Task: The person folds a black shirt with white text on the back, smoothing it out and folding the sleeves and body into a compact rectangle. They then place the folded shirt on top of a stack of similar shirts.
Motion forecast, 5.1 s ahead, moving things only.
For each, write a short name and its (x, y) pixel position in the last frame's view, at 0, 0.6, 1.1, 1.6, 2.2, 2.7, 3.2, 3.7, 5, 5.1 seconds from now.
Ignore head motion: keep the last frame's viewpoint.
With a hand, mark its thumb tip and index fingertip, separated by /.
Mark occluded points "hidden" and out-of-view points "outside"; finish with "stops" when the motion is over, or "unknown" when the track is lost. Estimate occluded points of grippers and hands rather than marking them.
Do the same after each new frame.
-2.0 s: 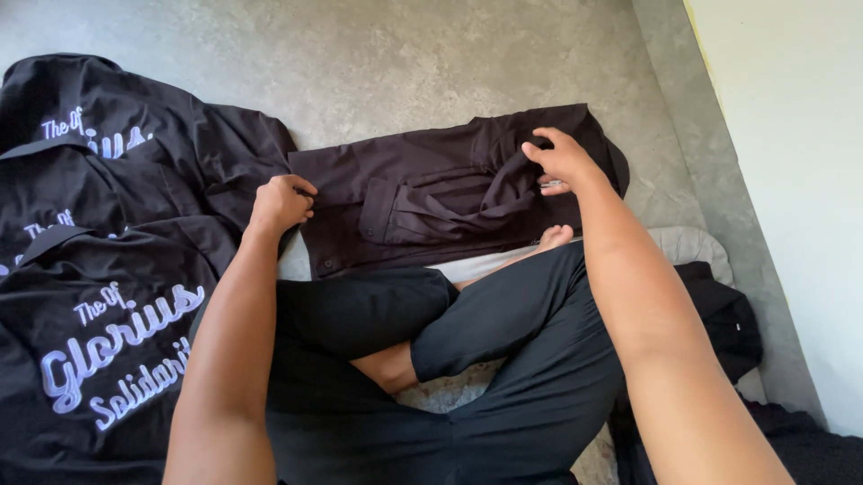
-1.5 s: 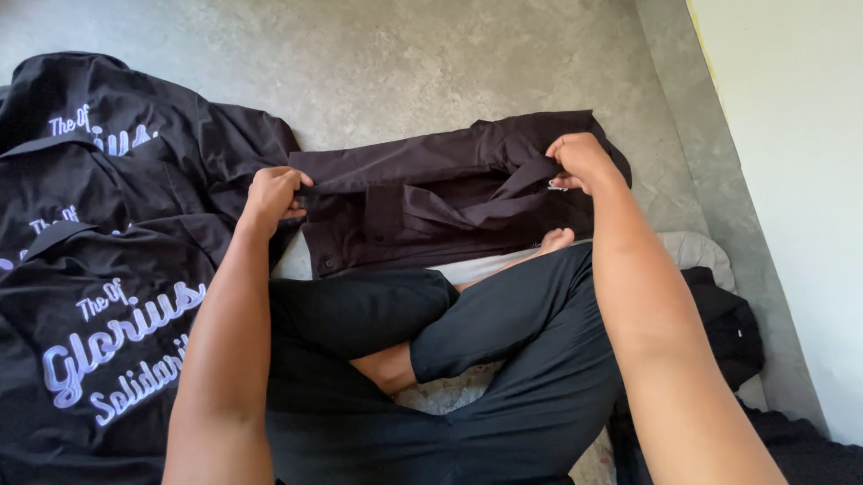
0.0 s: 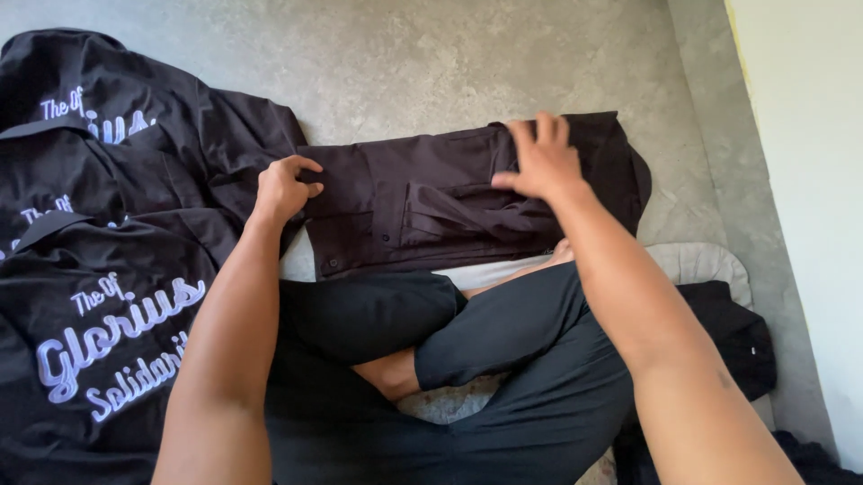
left hand: (316, 184)/(319, 165) (311, 196)/(319, 179) (366, 185)/(352, 148) (373, 200)/(337, 150) (373, 209)/(349, 150) (365, 231)/(363, 212) (359, 217)/(357, 209) (351, 230)/(351, 223) (476, 183)/(479, 142) (471, 185)/(465, 140)
right hand: (491, 180)/(512, 127) (525, 197)/(507, 162) (496, 169)/(512, 158) (478, 192)/(488, 141) (480, 195)/(499, 142) (485, 203)/(474, 141) (477, 212)/(472, 194) (483, 208)/(478, 198) (471, 179)/(485, 144) (469, 179)/(486, 144)

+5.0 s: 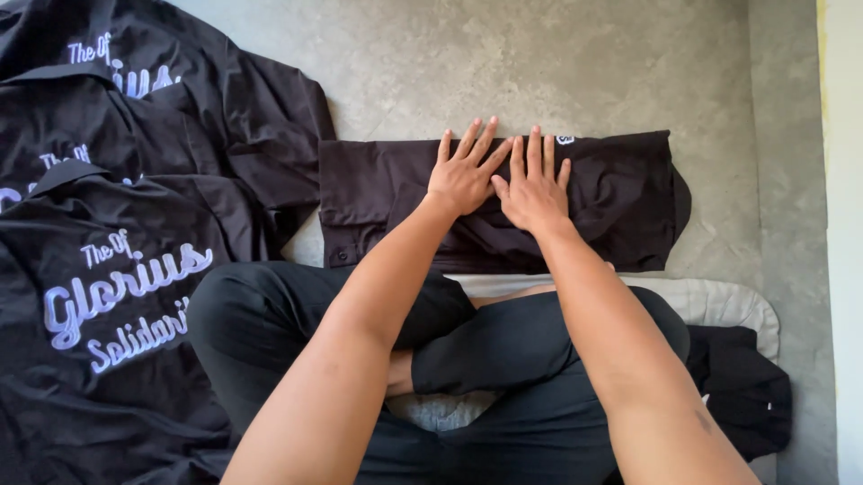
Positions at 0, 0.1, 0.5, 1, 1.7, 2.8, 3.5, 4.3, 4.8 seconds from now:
left hand: (502, 183)/(511, 140) (495, 184)/(496, 135) (401, 167)/(379, 123) (387, 164)/(361, 121) (390, 165)/(361, 122) (391, 165)/(361, 121) (391, 164)/(363, 119) (394, 171)/(369, 111) (430, 229)/(433, 215)
right hand: (497, 178)/(517, 143) (494, 179)/(518, 143) (487, 189)/(518, 142) (496, 182)/(521, 138) (589, 167)/(620, 134) (595, 162)/(641, 137) (544, 194)/(553, 147) (593, 199)/(599, 172) (591, 240)/(589, 207)

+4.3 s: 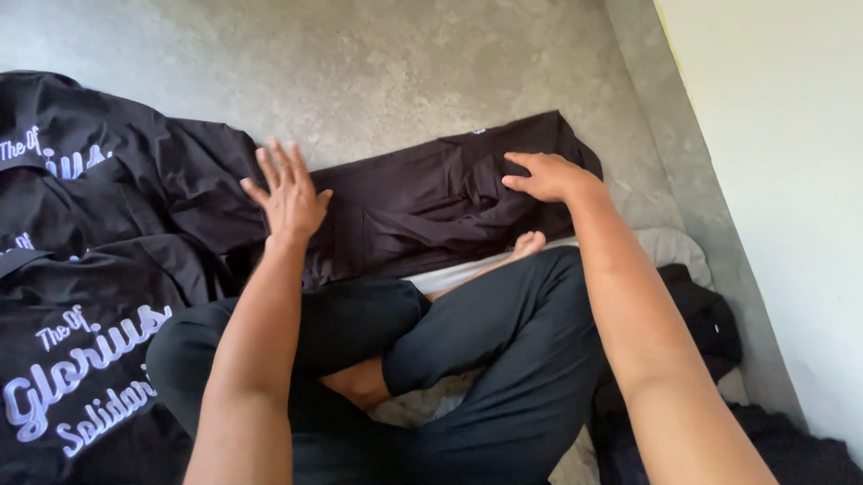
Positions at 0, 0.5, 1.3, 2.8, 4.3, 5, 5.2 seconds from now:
left hand: (330, 196)/(293, 147) (374, 241)/(373, 227) (349, 240)/(340, 213) (301, 202)/(267, 178) (413, 239)/(405, 242) (284, 202)/(241, 189) (255, 196)/(244, 196)
right hand: (507, 180)/(510, 156) (517, 216)/(509, 188) (517, 196)/(515, 191) (500, 166)/(495, 138) (514, 164)/(516, 132) (538, 142)/(546, 114) (541, 132)/(539, 124)

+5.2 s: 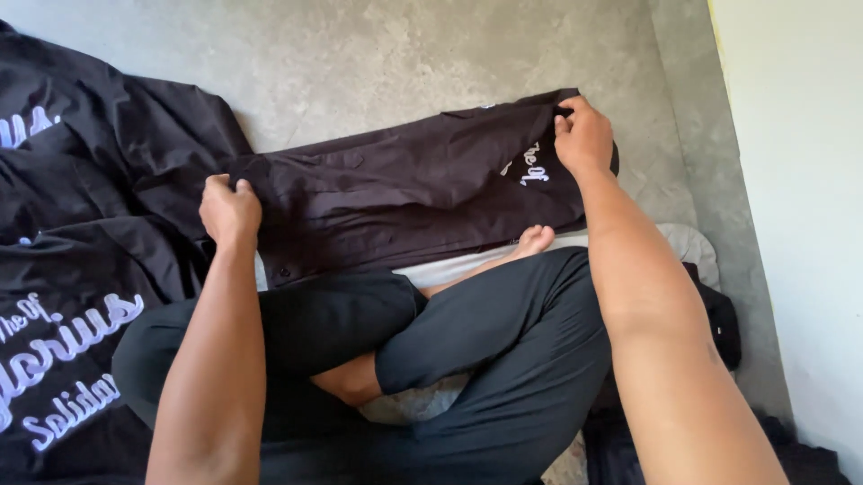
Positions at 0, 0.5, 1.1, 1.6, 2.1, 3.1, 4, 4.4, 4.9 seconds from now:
black button-up shirt with white lettering: (434, 189) (433, 192) (428, 192) (430, 190) (434, 190) (444, 182) (441, 183) (443, 179) (447, 167)
left hand: (238, 180)/(225, 178) (238, 199)/(225, 191) (260, 206)/(218, 184) (324, 204)/(276, 171) (325, 203)/(278, 169) (333, 202)/(282, 168) (268, 196)/(234, 179) (288, 211)/(254, 209) (299, 218)/(275, 206)
right hand: (562, 118)/(561, 109) (553, 119)/(553, 107) (549, 120)/(558, 110) (513, 154)/(530, 106) (512, 137)/(558, 95) (420, 185)/(413, 130) (392, 184)/(404, 140) (366, 213)/(378, 173) (361, 209)/(351, 176)

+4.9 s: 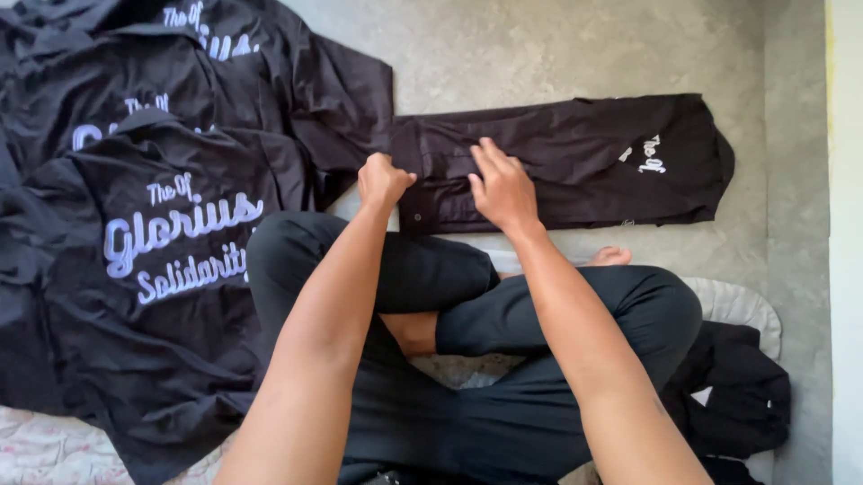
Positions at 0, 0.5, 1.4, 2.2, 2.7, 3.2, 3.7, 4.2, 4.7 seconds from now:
black button-up shirt with white lettering: (556, 164) (559, 165) (568, 161) (570, 161) (575, 162) stops
left hand: (410, 176)/(391, 162) (428, 173)/(409, 156) (452, 171)/(441, 141) (455, 209)/(445, 188) (466, 175)/(453, 141) (481, 166)/(468, 128) (473, 145)/(468, 120) (450, 163)/(433, 153) (449, 164)/(438, 160)
right hand: (473, 177)/(475, 147) (440, 186)/(446, 160) (446, 163)/(448, 164) (456, 180)/(484, 158) (465, 175)/(478, 175) (472, 177)/(485, 171) (480, 170)/(492, 165) (477, 173)/(486, 171) (475, 172)/(484, 166)

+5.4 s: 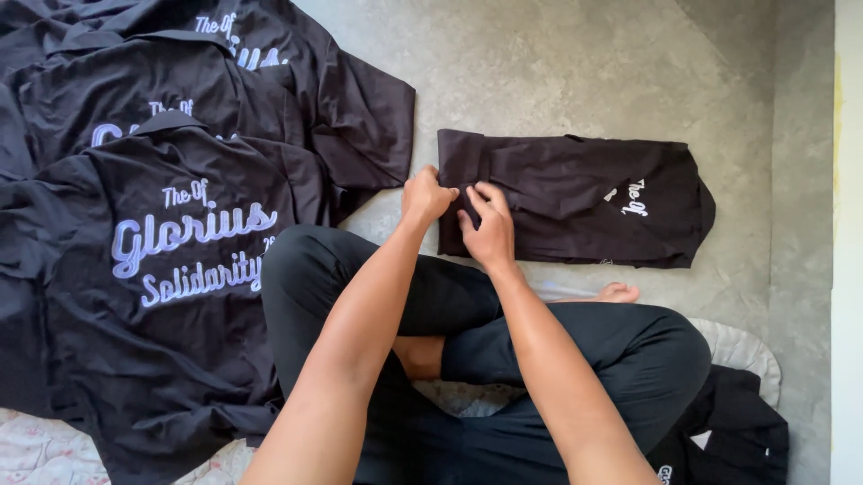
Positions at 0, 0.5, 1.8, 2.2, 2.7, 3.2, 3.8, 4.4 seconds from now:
black button-up shirt with white lettering: (573, 199) (581, 197) (566, 197) (574, 202) (541, 201) (534, 196) (506, 191) (501, 187)
left hand: (458, 193)/(441, 181) (465, 172)/(455, 178) (453, 184)/(449, 171) (463, 192)/(459, 176) (454, 175)/(459, 178) (470, 149)/(465, 171) (471, 178)/(451, 175) (455, 156)/(434, 174)
right hand: (460, 212)/(469, 188) (468, 200)/(484, 177) (494, 189)/(494, 185) (549, 200)/(552, 198) (506, 201)/(504, 198) (492, 197)/(484, 201) (540, 195)/(545, 191) (550, 198)/(552, 195)

